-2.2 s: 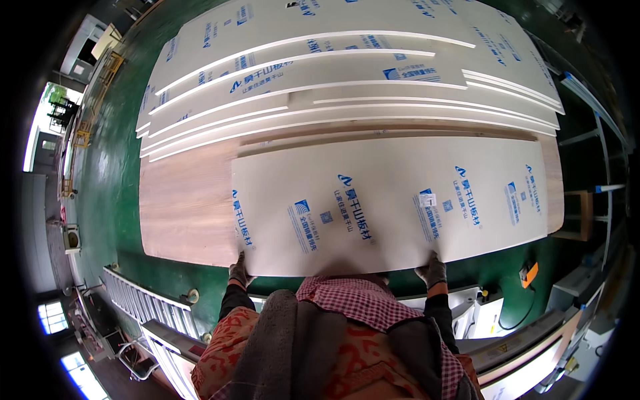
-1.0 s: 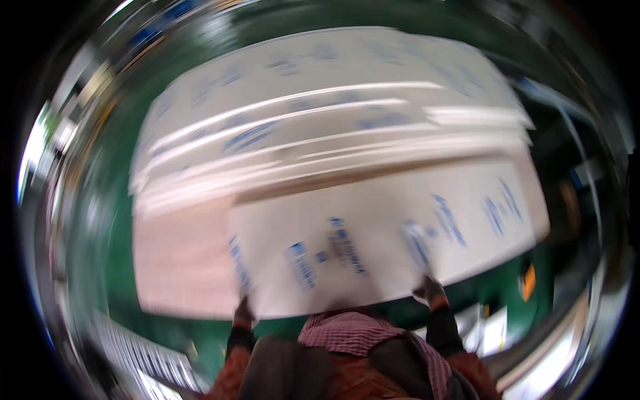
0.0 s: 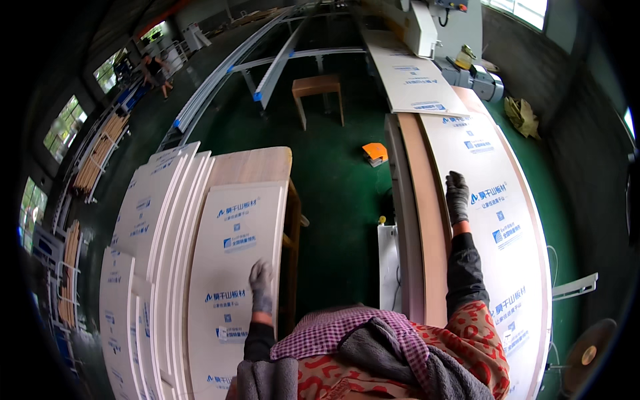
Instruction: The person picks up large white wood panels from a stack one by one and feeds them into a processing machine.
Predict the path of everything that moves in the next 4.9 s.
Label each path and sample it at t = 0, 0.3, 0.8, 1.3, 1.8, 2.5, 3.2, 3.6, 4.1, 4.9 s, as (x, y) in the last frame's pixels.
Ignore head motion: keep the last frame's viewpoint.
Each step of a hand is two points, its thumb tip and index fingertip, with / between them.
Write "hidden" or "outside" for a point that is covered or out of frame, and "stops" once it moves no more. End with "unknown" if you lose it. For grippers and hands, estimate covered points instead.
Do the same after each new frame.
white panel with blue print: (410, 75) (410, 75) (418, 77) (424, 100) (445, 162) (353, 268) (280, 355) (245, 367) (234, 353) (257, 341)
left hand: (266, 265)/(262, 259) (353, 164)/(357, 165) (402, 135)/(411, 142) (416, 181)/(422, 188) (407, 244)/(414, 248) (249, 288)/(249, 286) outside outside outside outside
right hand: (450, 177)/(450, 173) (480, 178)/(482, 174) (490, 150)/(497, 150) (495, 172)/(499, 181) (503, 237)/(504, 246) (333, 376)/(341, 360) (357, 326)/(349, 322) (291, 338)/(287, 335) (264, 325)/(270, 330) (276, 347)/(280, 345)

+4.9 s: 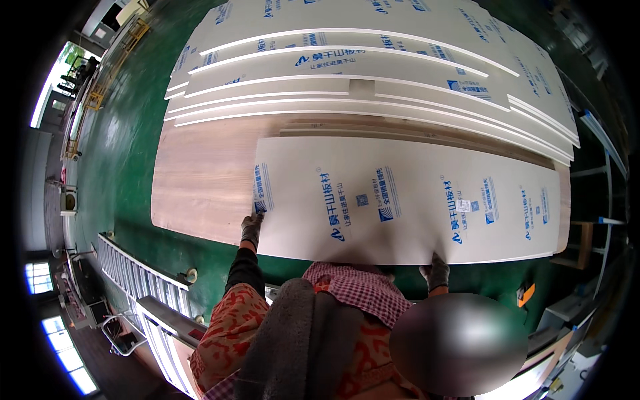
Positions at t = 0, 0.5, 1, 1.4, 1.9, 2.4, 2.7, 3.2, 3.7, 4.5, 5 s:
white panel with blue print: (412, 200) (428, 191) (417, 189) (439, 174) (478, 163) stops
narrow white panel with blue print: hidden hidden hidden (573, 357) (573, 357) (573, 357) (573, 357) (561, 363) (537, 375) (495, 318) (437, 248)
left hand: (263, 212)/(257, 219) (285, 208)/(279, 215) (265, 207)/(261, 203) (340, 191)/(330, 173) (492, 273)/(494, 262) (548, 337)/(544, 336) (550, 348)/(545, 345) (529, 367)/(526, 365) (504, 368)/(501, 365) (493, 249)/(496, 236) (320, 150)/(299, 157)
right hand: (434, 250)/(431, 249) (446, 249)/(443, 249) (435, 250)/(432, 248) (486, 308)/(484, 306) (493, 391)/(495, 390) (499, 397)/(497, 399) (517, 393)/(513, 397) (510, 397)/outside outside (467, 348)/(464, 339) (467, 314)/(468, 303)

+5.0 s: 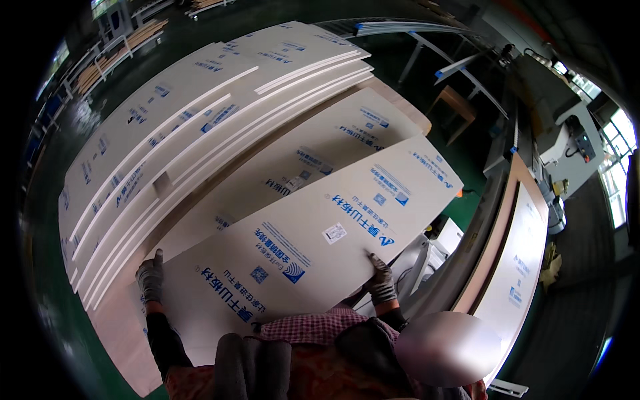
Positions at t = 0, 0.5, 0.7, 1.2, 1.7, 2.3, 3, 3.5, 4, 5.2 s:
narrow white panel with blue print: (315, 240) (273, 236) (270, 223) (276, 211) (269, 166) stops
left hand: (159, 253)/(157, 268) (136, 285)/(139, 302) (142, 263)/(140, 271) (182, 297)/(168, 297) (264, 225)/(251, 212) (316, 214)/(303, 197) (349, 172)/(324, 168) (412, 151)/(399, 145) (438, 149)/(430, 148) (489, 147)/(486, 151)
right hand: (373, 257)/(368, 250) (326, 235)/(322, 232) (322, 226)/(318, 230) (313, 282)/(318, 289) (452, 236)/(453, 234) (500, 275)/(500, 274) (509, 266)/(509, 264) (516, 255)/(517, 256) stops

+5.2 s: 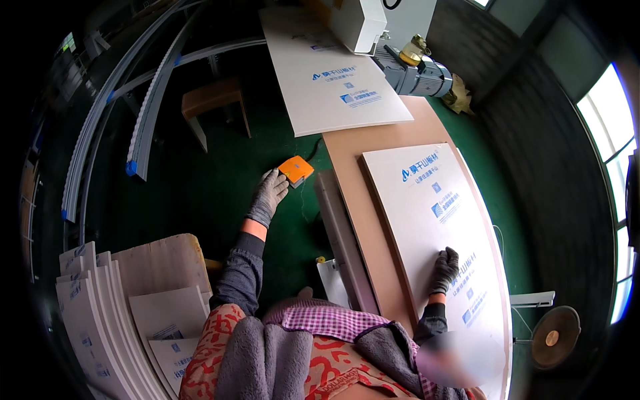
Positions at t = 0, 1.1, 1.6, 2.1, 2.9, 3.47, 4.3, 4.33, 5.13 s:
wide white panel with blue print: (325, 75) (360, 120) (380, 165) (399, 239) (324, 375) outside outside outside outside
left hand: (273, 170)/(277, 170) (332, 215)/(336, 213) (342, 276)/(349, 272) (358, 346)/(358, 341) outside outside outside outside outside
right hand: (444, 253)/(446, 250) (452, 187)/(457, 183) (455, 220)/(455, 221) (467, 287)/(468, 286) outside outside outside outside outside

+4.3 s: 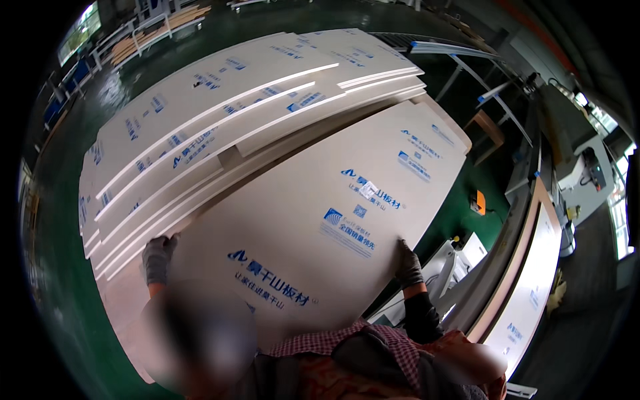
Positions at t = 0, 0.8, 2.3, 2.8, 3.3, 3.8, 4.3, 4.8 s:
wide white panel with blue print: (320, 225) (303, 225) (324, 206) (313, 163) stops
left hand: (173, 238)/(165, 245) (231, 345)/(240, 338) (261, 315)/(237, 314) (378, 249)/(370, 224) (437, 201)/(436, 181) (481, 195)/(477, 187) (510, 184)/(504, 183) (524, 191)/(519, 193)
right hand: (402, 240)/(392, 239) (369, 250)/(361, 248) (435, 247)/(431, 247) (517, 284)/(518, 284) (519, 287)/(520, 288) (526, 284)/(526, 287) (538, 261)/(538, 263) (547, 258)/(545, 261)

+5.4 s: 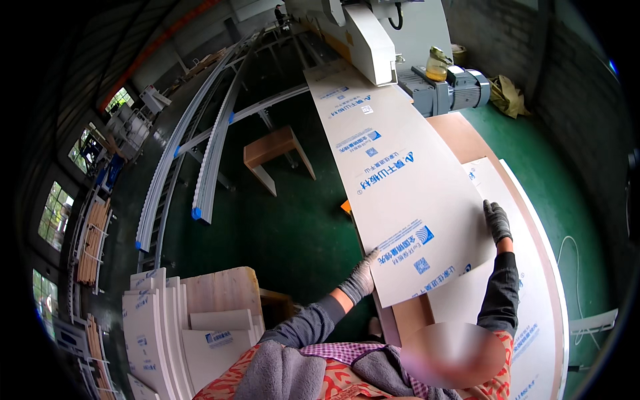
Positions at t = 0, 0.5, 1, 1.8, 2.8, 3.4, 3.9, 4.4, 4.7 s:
white panel with blue print: (390, 168) (408, 243) (399, 341) outside outside outside outside outside outside
left hand: (378, 248)/(392, 248) (397, 313)/(409, 310) (399, 365)/(410, 360) outside unknown
right hand: (488, 202)/(491, 208) (507, 256)/(510, 258) (514, 312)/(517, 309) outside outside outside outside outside outside

